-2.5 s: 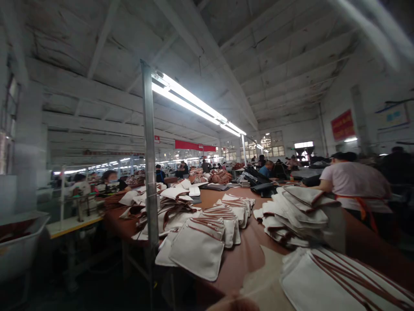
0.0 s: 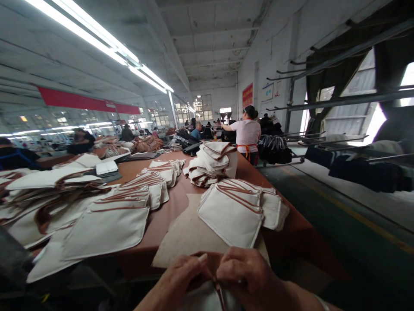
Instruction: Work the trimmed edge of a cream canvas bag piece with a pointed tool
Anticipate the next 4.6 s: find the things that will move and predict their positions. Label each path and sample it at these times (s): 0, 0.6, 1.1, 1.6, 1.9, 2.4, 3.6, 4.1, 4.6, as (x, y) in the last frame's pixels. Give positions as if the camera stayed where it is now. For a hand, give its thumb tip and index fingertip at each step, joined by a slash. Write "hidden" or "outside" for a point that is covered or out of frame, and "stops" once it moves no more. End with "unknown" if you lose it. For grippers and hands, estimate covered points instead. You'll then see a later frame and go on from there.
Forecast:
thin dark pointed tool: (241, 281) (239, 242) (240, 245) (239, 245) (239, 248) (236, 256) hidden (230, 251) hidden
cream canvas bag piece with brown trim: (212, 299) (224, 296) (216, 295) (223, 292) (227, 295) (237, 303) hidden hidden (224, 283)
left hand: (210, 262)/(204, 291) (225, 279)/(208, 298) (203, 243)/(209, 286) (201, 273)/(206, 278) (203, 276)/(210, 280) (205, 274)/(211, 287) unknown
right hand: (224, 283)/(224, 293) (228, 256)/(225, 271) (227, 276)/(230, 284) (226, 270)/(225, 277) (226, 274)/(220, 280) (226, 287)/(220, 292) unknown

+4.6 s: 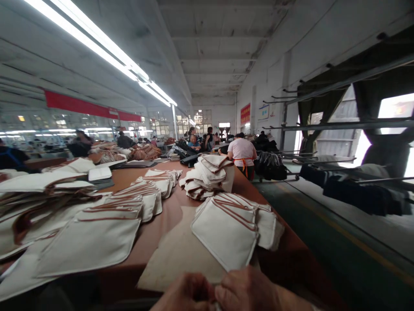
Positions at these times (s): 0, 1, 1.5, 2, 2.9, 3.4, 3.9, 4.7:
thin dark pointed tool: hidden hidden hidden (229, 283) (225, 306) (230, 276) (230, 281) (240, 283)
cream canvas bag piece with brown trim: (217, 307) outside outside outside outside outside outside outside
right hand: (221, 299)/(227, 304) outside outside (219, 310)/outside outside (222, 310)/outside outside outside

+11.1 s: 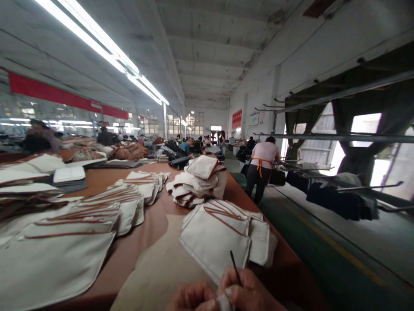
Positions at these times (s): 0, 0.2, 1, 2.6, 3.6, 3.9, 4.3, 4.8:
thin dark pointed tool: (236, 269) (234, 272) (239, 273) (260, 300) (259, 297) (265, 285) (243, 288) (252, 275)
cream canvas bag piece with brown trim: (224, 302) outside outside outside outside outside outside outside
right hand: (219, 293)/(224, 303) (223, 292)/(228, 301) outside/(231, 306) outside outside outside/(248, 302) outside outside/(228, 303)

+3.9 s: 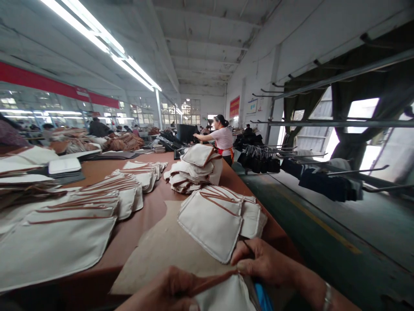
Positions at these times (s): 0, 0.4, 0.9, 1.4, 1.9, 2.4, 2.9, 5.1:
thin dark pointed tool: (248, 250) (229, 252) (238, 243) (232, 254) (230, 252) (235, 254) (240, 254) (252, 270)
cream canvas bag piece with brown trim: (225, 295) (215, 300) (203, 304) (215, 289) (218, 287) (221, 290) (222, 301) (238, 309)
left hand: outside outside outside (222, 292)/(209, 300) (218, 282)/(208, 296) (223, 284)/(212, 299) (214, 293)/(211, 299) unknown
right hand: (238, 269)/(234, 264) (217, 295)/(222, 284) (224, 275)/(216, 264) (218, 287)/(222, 280) (219, 284)/(221, 277) (224, 281)/(221, 282) (227, 287)/(225, 281) (242, 299)/outside

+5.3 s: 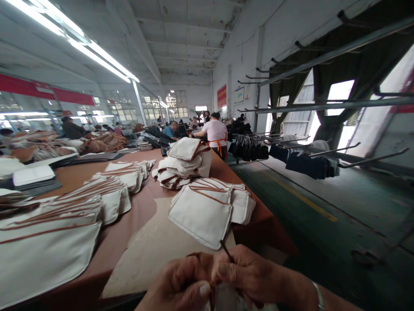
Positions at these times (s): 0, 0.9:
cream canvas bag piece with brown trim: (225, 299) (213, 305)
left hand: (210, 291)/(202, 305) (193, 301)/(189, 302)
right hand: (215, 283)/(226, 297) (212, 280)/(218, 298)

